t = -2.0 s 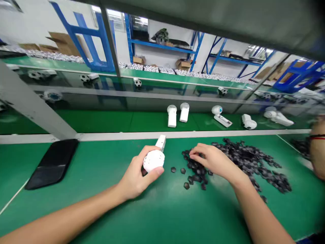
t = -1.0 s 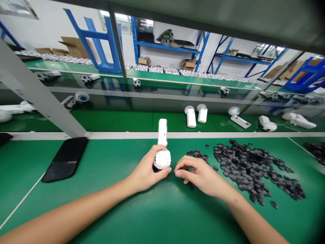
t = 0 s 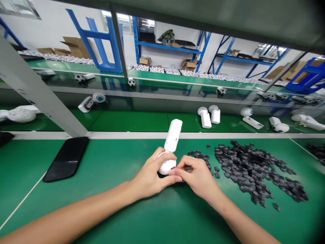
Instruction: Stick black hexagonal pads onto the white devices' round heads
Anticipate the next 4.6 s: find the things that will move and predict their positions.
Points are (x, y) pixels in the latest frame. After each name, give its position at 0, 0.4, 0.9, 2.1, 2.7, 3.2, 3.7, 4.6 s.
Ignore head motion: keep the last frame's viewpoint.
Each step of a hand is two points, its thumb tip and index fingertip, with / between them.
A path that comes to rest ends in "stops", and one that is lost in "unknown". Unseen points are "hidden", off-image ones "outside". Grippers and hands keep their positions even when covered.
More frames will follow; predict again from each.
white round-headed device: (170, 148) (175, 156) (172, 151) (180, 156) (162, 104) (196, 117) stops
white round-headed device: (91, 102) (91, 102) (91, 102) (91, 102) (91, 102) (91, 102) (161, 105) (189, 140)
left hand: (181, 179)/(177, 162) (176, 173)/(177, 169) (174, 168)/(174, 149) (174, 180)/(178, 162) (159, 116)/(157, 115) (155, 103)/(150, 100) (150, 110)/(148, 107) (172, 129)/(167, 128)
right hand: (170, 172)/(177, 177) (197, 173)/(197, 176) (201, 180)/(203, 180) (173, 172)/(176, 173) (195, 156)/(192, 162) (200, 187)/(202, 182) (203, 184)/(199, 182) (194, 182)/(196, 179)

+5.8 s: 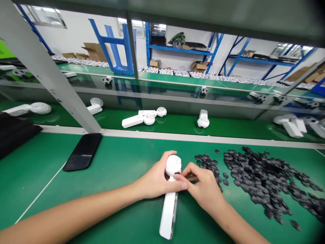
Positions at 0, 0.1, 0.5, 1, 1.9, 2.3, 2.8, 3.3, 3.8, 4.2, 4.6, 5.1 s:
white round-headed device: (171, 193) (170, 193) (171, 192) (170, 193) (172, 188) (179, 170) (185, 173) (184, 171) (179, 171) (171, 178) (163, 181) (164, 183)
black hexagonal pad: hidden hidden hidden hidden hidden hidden hidden hidden hidden (217, 194) (203, 204) (177, 198)
left hand: (187, 185)/(179, 155) (187, 185)/(179, 159) (185, 175)/(179, 158) (185, 175)/(180, 162) (185, 171)/(176, 149) (184, 174)/(178, 149) (198, 194)/(185, 155) (194, 181)/(187, 160) (191, 178)/(186, 162) (178, 186)/(179, 159) (173, 197)/(174, 169) (179, 223)/(176, 175)
right hand: (177, 176)/(183, 180) (177, 176)/(184, 181) (188, 171)/(187, 179) (206, 185)/(207, 189) (204, 183)/(201, 185) (192, 175)/(188, 175) (185, 180)/(192, 186) (197, 180)/(194, 187) (201, 169)/(202, 171) (219, 198)/(220, 200) (206, 208)/(203, 208) (176, 201)/(180, 205)

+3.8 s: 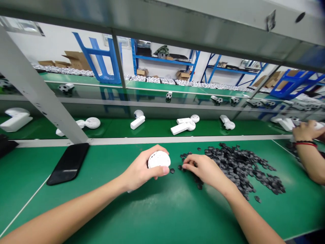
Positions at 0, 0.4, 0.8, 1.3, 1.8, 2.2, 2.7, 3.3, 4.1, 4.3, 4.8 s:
white round-headed device: (158, 161) (154, 170) (148, 176) (149, 177) (152, 177) (149, 173) (145, 159) (148, 157) (152, 161) (155, 165) (151, 157)
black hexagonal pad: hidden (200, 186) (187, 194) (164, 192) (164, 191) hidden hidden hidden hidden hidden hidden
black hexagonal pad: hidden hidden hidden hidden hidden hidden (206, 171) (159, 178) hidden hidden hidden
left hand: (172, 170)/(169, 159) (164, 181)/(164, 157) (161, 192)/(161, 167) (166, 211)/(163, 172) (167, 198)/(163, 172) (160, 184)/(160, 169) (159, 177)/(155, 162) (163, 191)/(164, 169) (160, 181)/(161, 179) (161, 183)/(165, 177) (159, 177)/(158, 162)
right hand: (185, 165)/(186, 168) (201, 189)/(202, 190) (189, 196)/(187, 198) (163, 194)/(167, 197) (164, 193)/(165, 201) (214, 175)/(212, 171) (205, 173)/(206, 173) (159, 178)/(161, 182) (205, 164)/(201, 164) (211, 170)/(210, 167) (190, 163)/(191, 166)

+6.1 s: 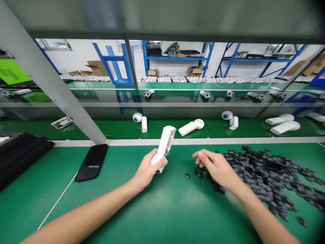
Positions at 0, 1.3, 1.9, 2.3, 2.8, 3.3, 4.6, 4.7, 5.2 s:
white round-headed device: (164, 148) (208, 125) stops
white round-headed device: (141, 122) (139, 117) (149, 125) (156, 117) (175, 175) (169, 186) (167, 187) stops
left hand: (168, 160)/(166, 158) (142, 120)/(138, 115) (157, 129)/(151, 119) (164, 118)/(155, 115) (183, 157)/(179, 156) (172, 159)/(173, 157) (183, 177)/(180, 163) stops
right hand: (198, 154)/(193, 160) (190, 167)/(183, 152) (207, 167)/(206, 169) (205, 169)/(206, 171) (208, 167)/(207, 171) (177, 174)/(180, 178) (201, 176)/(202, 175) (201, 176)/(202, 176) (205, 176)/(201, 177)

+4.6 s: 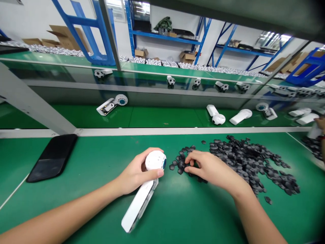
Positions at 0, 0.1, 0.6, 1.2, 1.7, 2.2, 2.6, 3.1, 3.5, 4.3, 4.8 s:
white round-headed device: (145, 188) (145, 188) (145, 189) (146, 188) (146, 188) (147, 186) (158, 167) (158, 171) (147, 159) (154, 156) (157, 155)
left hand: (166, 172)/(164, 156) (165, 171)/(163, 154) (165, 171)/(163, 155) (165, 170)/(163, 155) (165, 171)/(163, 153) (167, 180)/(161, 154) (173, 189)/(161, 152) (171, 183)/(167, 165) (160, 173)/(153, 143) (156, 176)/(160, 153) (160, 175)/(163, 151)
right hand: (186, 167)/(187, 166) (186, 167)/(187, 167) (190, 167)/(186, 168) (185, 163)/(183, 164) (186, 167)/(185, 170) (170, 172)/(175, 174) (162, 178)/(171, 181) (193, 149)/(184, 152) (190, 159)/(188, 159) (192, 154)/(192, 157) (165, 173)/(169, 179)

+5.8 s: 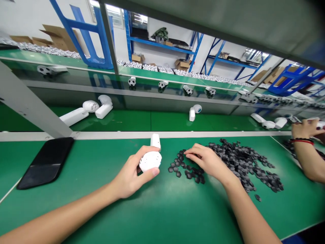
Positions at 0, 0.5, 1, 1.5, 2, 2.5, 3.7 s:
white round-headed device: (152, 155) (152, 157) (154, 157) (154, 147) (156, 149) (153, 148) (153, 147)
black hexagonal pad: hidden hidden (180, 156) (161, 169) hidden hidden hidden
left hand: (157, 168)/(158, 153) (157, 173)/(158, 154) (161, 174)/(161, 156) (164, 184)/(165, 159) (163, 171)/(164, 163) (159, 164)/(158, 159) (160, 172)/(159, 157)
right hand: (188, 154)/(184, 155) (188, 158)/(183, 158) (182, 157)/(180, 159) (159, 171)/(164, 175) (177, 157)/(171, 166) (186, 167)/(187, 165) (168, 166)/(168, 168)

